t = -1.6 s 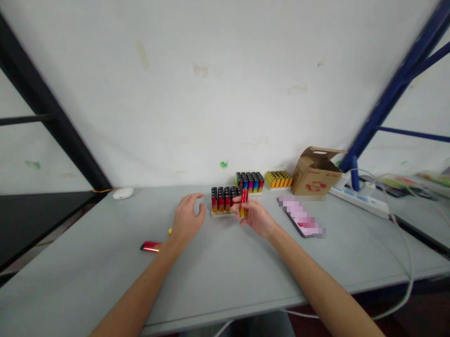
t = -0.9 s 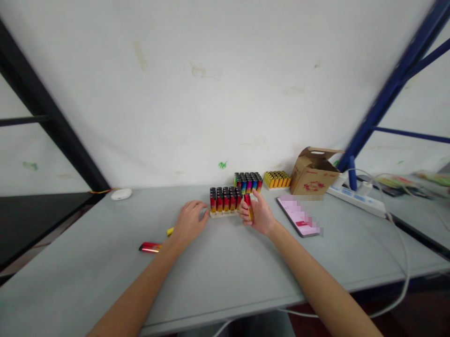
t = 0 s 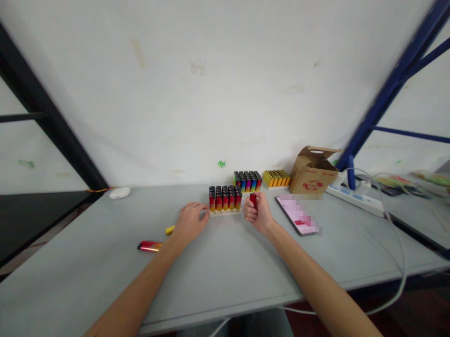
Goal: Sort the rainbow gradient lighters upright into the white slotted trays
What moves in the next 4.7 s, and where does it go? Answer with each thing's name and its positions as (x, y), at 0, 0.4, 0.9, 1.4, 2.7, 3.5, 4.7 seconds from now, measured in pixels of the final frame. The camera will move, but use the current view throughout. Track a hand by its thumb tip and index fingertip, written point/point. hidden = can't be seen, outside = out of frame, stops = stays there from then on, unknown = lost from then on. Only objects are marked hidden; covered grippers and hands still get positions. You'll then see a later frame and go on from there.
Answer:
red-to-yellow gradient lighter: (253, 204) (252, 204) (251, 203) (247, 203) (222, 208) hidden hidden
red-to-yellow gradient lighter: (171, 229) (171, 229) (171, 229) (171, 229) (171, 229) (186, 222) (221, 207)
left hand: (207, 211)/(209, 212) (207, 211)/(209, 211) (207, 211)/(209, 212) (209, 213)/(210, 214) (210, 215)/(209, 212) (191, 221)/(189, 216) (209, 205)/(214, 203)
right hand: (251, 192)/(254, 205) (250, 193)/(253, 205) (250, 193)/(252, 205) (250, 190)/(244, 204) (220, 209)/(217, 204) (232, 201)/(226, 192) (216, 212)/(217, 215)

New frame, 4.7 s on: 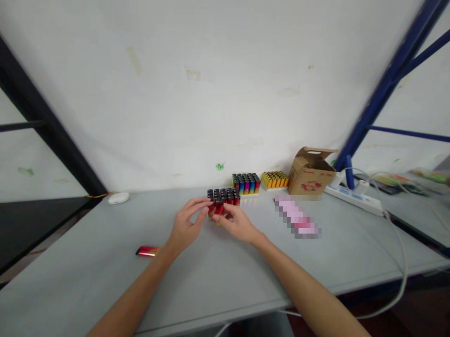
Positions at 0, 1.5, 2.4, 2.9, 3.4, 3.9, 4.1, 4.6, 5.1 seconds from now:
red-to-yellow gradient lighter: (219, 210) (243, 204) (241, 206) (239, 210) (235, 212) (234, 212) (232, 212) (232, 207) (223, 208)
left hand: (207, 208)/(212, 206) (209, 215)/(210, 211) (210, 213)/(204, 196) (210, 217)/(205, 202) (209, 216)/(204, 205) (210, 217)/(206, 209) (210, 217)/(206, 210) (209, 217)/(204, 208) (209, 219)/(205, 214)
right hand: (214, 215)/(216, 217) (242, 191)/(241, 205) (240, 194)/(240, 206) (238, 200)/(237, 208) (234, 203)/(232, 211) (233, 199)/(230, 211) (232, 199)/(225, 209) (230, 200)/(223, 203) (222, 212)/(218, 208)

